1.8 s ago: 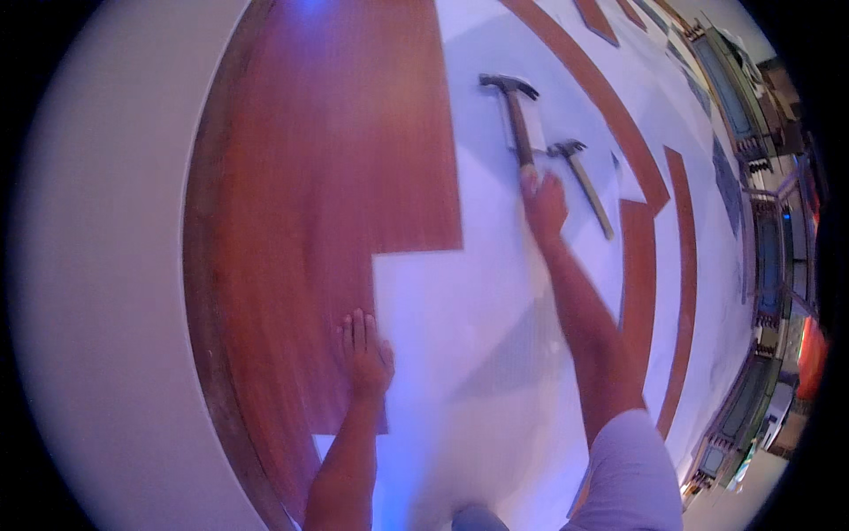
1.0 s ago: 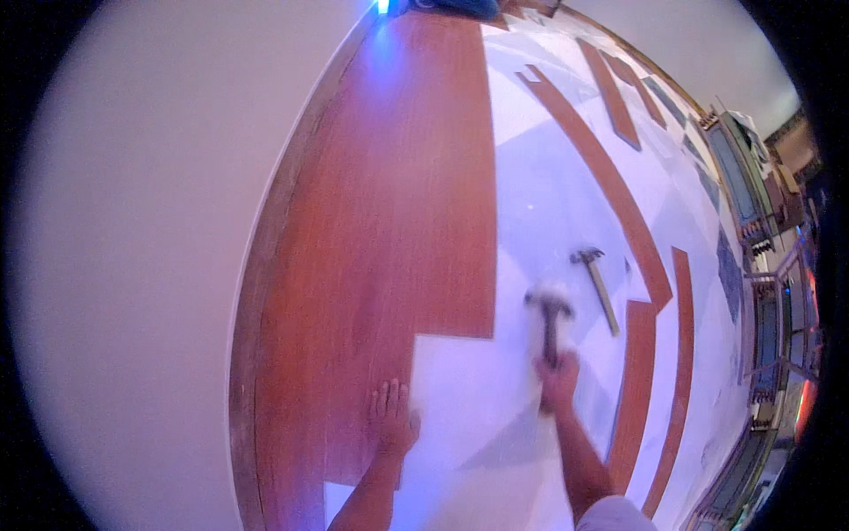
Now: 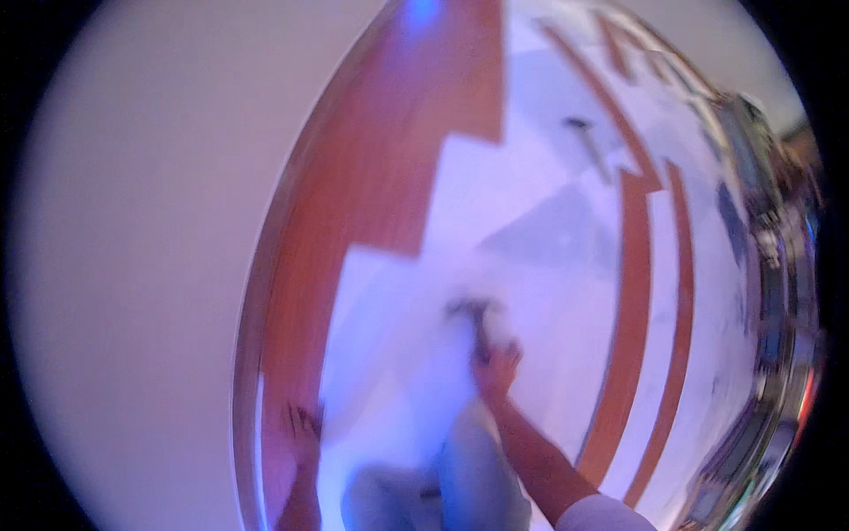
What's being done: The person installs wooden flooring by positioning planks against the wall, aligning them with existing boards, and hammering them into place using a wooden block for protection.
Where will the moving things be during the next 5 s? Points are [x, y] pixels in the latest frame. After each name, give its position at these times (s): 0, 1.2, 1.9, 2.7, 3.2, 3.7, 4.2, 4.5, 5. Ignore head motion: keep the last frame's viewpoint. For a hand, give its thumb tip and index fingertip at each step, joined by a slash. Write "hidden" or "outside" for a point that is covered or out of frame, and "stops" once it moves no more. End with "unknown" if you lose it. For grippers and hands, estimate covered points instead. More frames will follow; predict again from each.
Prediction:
large claw hammer with dark wooden handle: [482, 339] [400, 418] [374, 445] [394, 463] [385, 462] [385, 462] [395, 456] [399, 449] [407, 439]
white rectangular tapping block: [494, 327] hidden [338, 424] stops
long notched reddish floor plank: [281, 465] [281, 465] [281, 465] [281, 465] [281, 465] [281, 465] [281, 465] [286, 505] [287, 481]
left hand: [311, 411]/[302, 394] [339, 429]/[329, 413] [361, 439]/[329, 422] [325, 444]/[308, 428] [323, 445]/[308, 429] [325, 444]/[309, 425] [315, 512]/[295, 507] [311, 528]/[291, 528] [310, 522]/[293, 519]
right hand: [476, 354]/[489, 355] [400, 426]/[419, 410] [372, 447]/[377, 435] [386, 462]/[394, 457] [380, 463]/[388, 460] [379, 463]/[388, 460] [391, 435]/[393, 433] [396, 431]/[401, 427] [403, 425]/[409, 422]

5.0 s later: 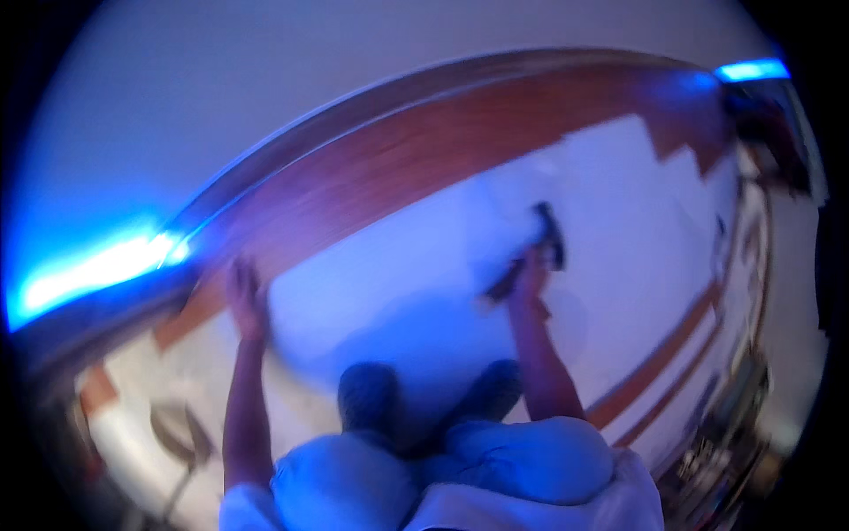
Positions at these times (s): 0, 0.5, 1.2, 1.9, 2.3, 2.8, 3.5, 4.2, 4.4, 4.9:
large claw hammer with dark wooden handle: [528, 260] [512, 252] stops
long notched reddish floor plank: [345, 190] [329, 184] [327, 181] [328, 175] [323, 172] [340, 171] [366, 174] [370, 181] [367, 174] [362, 164]
red pencil: hidden hidden hidden hidden hidden hidden [534, 154] [533, 154] [531, 155] [500, 148]
left hand: [264, 283]/[250, 259] [236, 300]/[221, 280] [196, 325]/[172, 322] [194, 324]/[170, 322] [190, 325]/[167, 322] [260, 285]/[246, 261] [253, 294]/[225, 303] [257, 289]/[217, 305] [252, 288]/[218, 303] [244, 288]/[214, 303]
right hand: [525, 248]/[523, 252] [508, 240]/[509, 245] [512, 237]/[512, 241] [514, 237]/[515, 242] [513, 236]/[512, 242] [535, 239]/[538, 249] [535, 143]/[534, 133] [533, 145]/[534, 134] [534, 146]/[537, 135] [503, 145]/[511, 136]

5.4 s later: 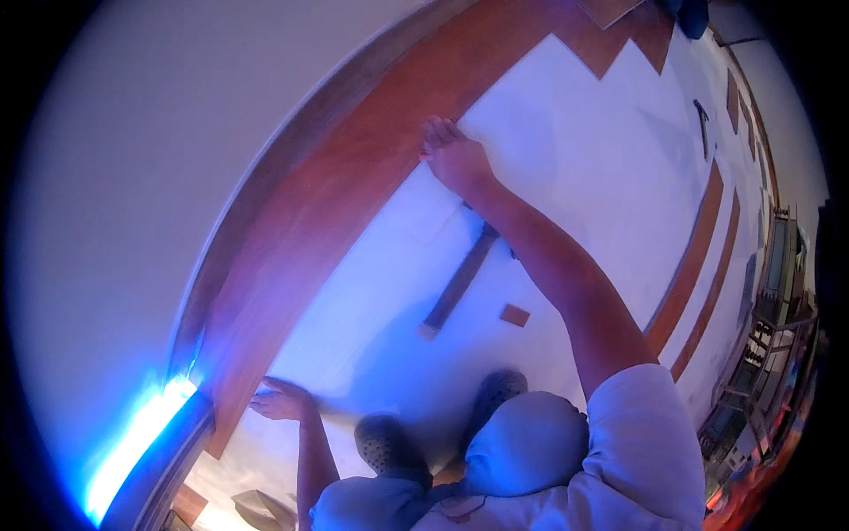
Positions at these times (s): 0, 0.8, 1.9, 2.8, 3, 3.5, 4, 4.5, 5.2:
white rectangular tapping block: [427, 203] [427, 203] [422, 195] [377, 329] [377, 339] [390, 334] stops
long notched reddish floor plank: [299, 239] [289, 237] [268, 248] [296, 232] stops
red pencil: [426, 157] hidden hidden [373, 350] [409, 340] [505, 307] stops
left hand: [263, 375]/[243, 395] [270, 364]/[253, 389] [286, 374]/[257, 380] [318, 374]/[288, 364] [325, 365]/[299, 351] [352, 247]/[347, 216] [459, 123]/[451, 89] [462, 129]/[452, 96] [467, 127]/[459, 94]
right hand: [427, 147]/[433, 131] [426, 138]/[434, 115] [453, 186]/[420, 137] [386, 358]/[349, 335] [387, 333]/[375, 299] [540, 161]/[541, 149] [541, 154]/[545, 135] [539, 138]/[540, 118] [468, 27]/[490, 9]

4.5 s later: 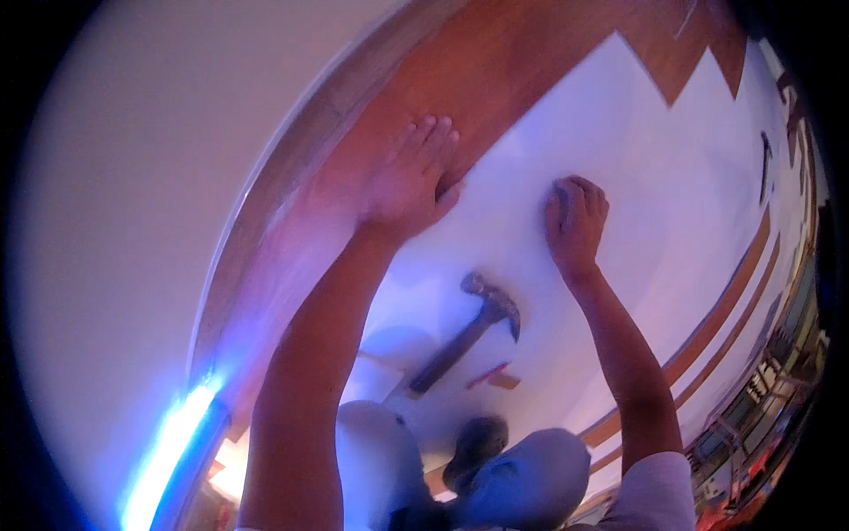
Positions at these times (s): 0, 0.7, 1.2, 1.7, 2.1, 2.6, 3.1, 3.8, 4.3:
white rectangular tapping block: [373, 378] [373, 378] [373, 378] [373, 378] [373, 378] [373, 378] [373, 378] [358, 377] [335, 395]
left hand: [459, 185]/[450, 135] [465, 184]/[459, 135] [465, 191]/[460, 139] [460, 188]/[451, 136] [461, 187]/[452, 141] [457, 182]/[450, 130] [477, 200]/[456, 141] [378, 389]/[350, 363] [358, 401]/[326, 378]
right hand: [560, 196]/[566, 171] [479, 26]/outside [489, 37]/[528, 7] [480, 41]/[514, 12] [571, 218]/[583, 191] [567, 261]/[584, 236] [562, 251]/[580, 229] [565, 219]/[577, 200] [498, 292]/[530, 284]

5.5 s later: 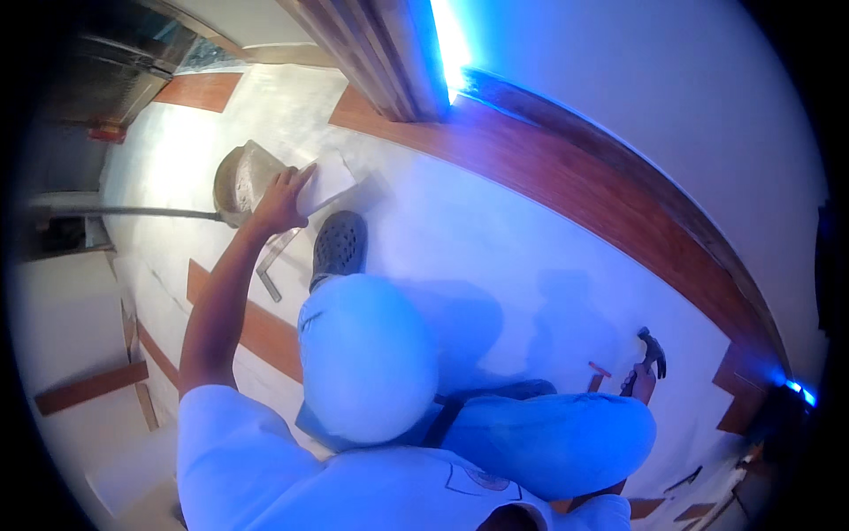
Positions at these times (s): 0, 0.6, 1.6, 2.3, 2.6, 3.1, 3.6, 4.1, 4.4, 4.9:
large claw hammer with dark wooden handle: [642, 372] [525, 265] [406, 234] [349, 171] [333, 170] [342, 189] [278, 107] [272, 121] stops
white rectangular tapping block: [318, 185] [304, 136] [324, 100] [331, 98] [332, 98] [331, 99] [316, 98] stops
left hand: [301, 222]/[314, 165] [306, 143]/[331, 133] [340, 114]/[331, 89] [342, 121]/[334, 91] [343, 122]/[336, 92] [344, 120]/[338, 94] [255, 118]/[285, 114] [284, 117]/[284, 107] stops
right hand: [636, 365]/[636, 365] [541, 285]/[542, 273] [417, 252]/[427, 240] [357, 190]/[370, 176] [337, 184]/[349, 176] [344, 200]/[357, 194] [279, 124]/[292, 107] [334, 125]/[337, 105] stops

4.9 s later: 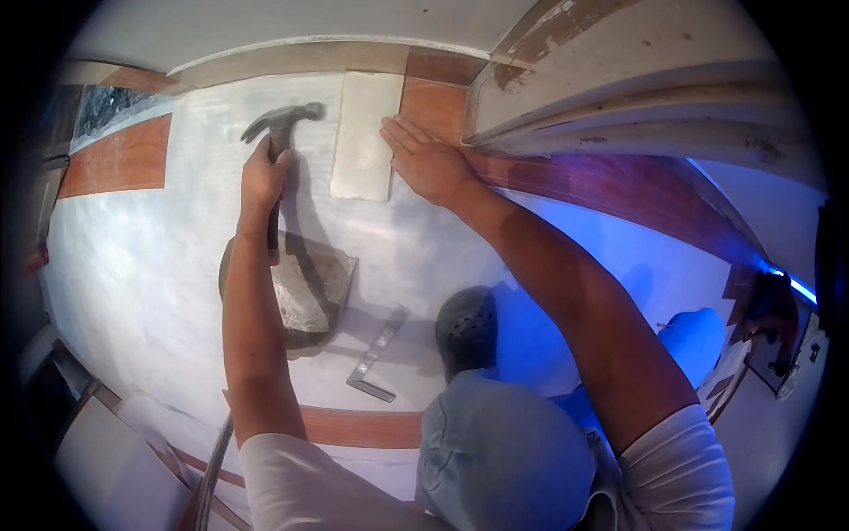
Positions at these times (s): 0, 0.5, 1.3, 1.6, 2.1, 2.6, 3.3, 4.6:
large claw hammer with dark wooden handle: [276, 173] [292, 172] [291, 180] [282, 173] [286, 184] [286, 184] [282, 175] [575, 308]
white rectangular tapping block: [366, 135] [366, 135] [366, 135] [366, 135] [363, 128] [344, 128] [339, 138] [339, 138]
left hand: [291, 156]/[282, 147] [301, 154]/[292, 138] [303, 167]/[289, 150] [287, 153]/[273, 152] [385, 166]/[337, 134] [375, 163]/[328, 137] [292, 174]/[268, 160] [449, 117]/[454, 91]
right hand: [396, 162]/[387, 130] [394, 161]/[386, 131] [399, 160]/[388, 129] [397, 160]/[386, 130] [441, 214]/[429, 191] [403, 138]/[403, 105] [477, 271]/[467, 253] [562, 313]/[570, 303]

